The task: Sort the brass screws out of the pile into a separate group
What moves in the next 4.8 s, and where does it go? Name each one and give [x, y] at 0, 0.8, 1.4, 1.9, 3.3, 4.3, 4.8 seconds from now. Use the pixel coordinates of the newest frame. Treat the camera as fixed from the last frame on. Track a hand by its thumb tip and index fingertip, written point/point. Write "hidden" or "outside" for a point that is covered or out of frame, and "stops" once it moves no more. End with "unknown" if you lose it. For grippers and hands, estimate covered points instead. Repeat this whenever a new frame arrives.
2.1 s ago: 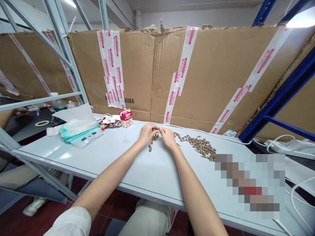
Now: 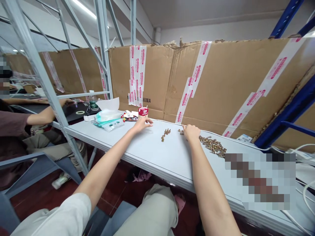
brass screw: hidden [168, 133] [173, 122] [170, 122] [170, 121] [172, 118] [171, 118]
left hand: [153, 126]/[153, 124] [152, 133]/[152, 134] [167, 119]/[167, 120] [169, 121]/[169, 122] [170, 120]/[170, 119] [171, 119]/[172, 117] [171, 118]/[171, 117]
right hand: [182, 126]/[186, 129] [170, 134]/[168, 134] [173, 122]/[175, 119] [171, 121]/[171, 122] [170, 120]/[171, 121] [173, 117]/[171, 122] [173, 115]/[170, 122]

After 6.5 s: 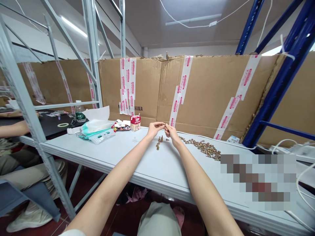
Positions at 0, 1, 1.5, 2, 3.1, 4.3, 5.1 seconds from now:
left hand: [166, 126]/[166, 125] [163, 128]/[163, 128] [164, 126]/[164, 126] [165, 129]/[164, 127] [166, 129]/[166, 128] [164, 130]/[163, 133] [165, 129]/[164, 133]

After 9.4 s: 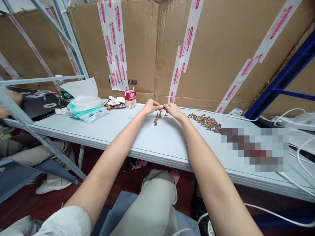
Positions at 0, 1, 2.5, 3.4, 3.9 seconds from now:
brass screw: [166, 115] [166, 115] [161, 108] [158, 105] [160, 104]
left hand: [164, 107]/[163, 110] [165, 109]/[163, 110] [143, 114]/[145, 114] [158, 105]/[157, 105] [161, 103]/[160, 103]
right hand: [164, 106]/[166, 111] [163, 105]/[164, 113] [163, 108]/[162, 108] [160, 104]/[158, 104] [160, 103]/[160, 102]

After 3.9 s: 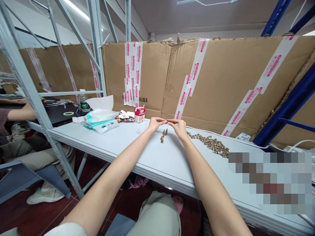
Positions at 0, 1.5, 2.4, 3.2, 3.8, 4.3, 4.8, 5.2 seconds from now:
brass screw: hidden hidden hidden hidden hidden [166, 133] [171, 131] [169, 124]
left hand: [168, 122]/[167, 121] [169, 119]/[169, 118] [171, 120]/[171, 120] [172, 120]/[171, 122] [145, 128]/[143, 120] [143, 125]/[143, 120] unknown
right hand: [168, 122]/[167, 121] [170, 118]/[171, 123] [172, 118]/[173, 125] [171, 119]/[171, 126] [185, 128]/[185, 129] [170, 133]/[166, 131] [172, 131]/[171, 131] [168, 123]/[171, 124]

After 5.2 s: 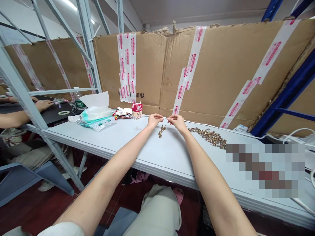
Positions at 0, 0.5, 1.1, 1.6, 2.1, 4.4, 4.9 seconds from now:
brass screw: [167, 119] [166, 119] [166, 118] [165, 114] [163, 114] [169, 111] [167, 111]
left hand: [165, 119]/[163, 118] [165, 119]/[163, 117] [166, 118]/[164, 116] [165, 113]/[163, 111] [165, 112]/[165, 113] [169, 111]/[169, 110] [168, 111]/[169, 112]
right hand: [166, 118]/[169, 119] [165, 118]/[167, 121] [165, 116]/[167, 119] [165, 113]/[167, 117] [163, 116]/[164, 114] [170, 106]/[169, 117] [169, 108]/[167, 117]

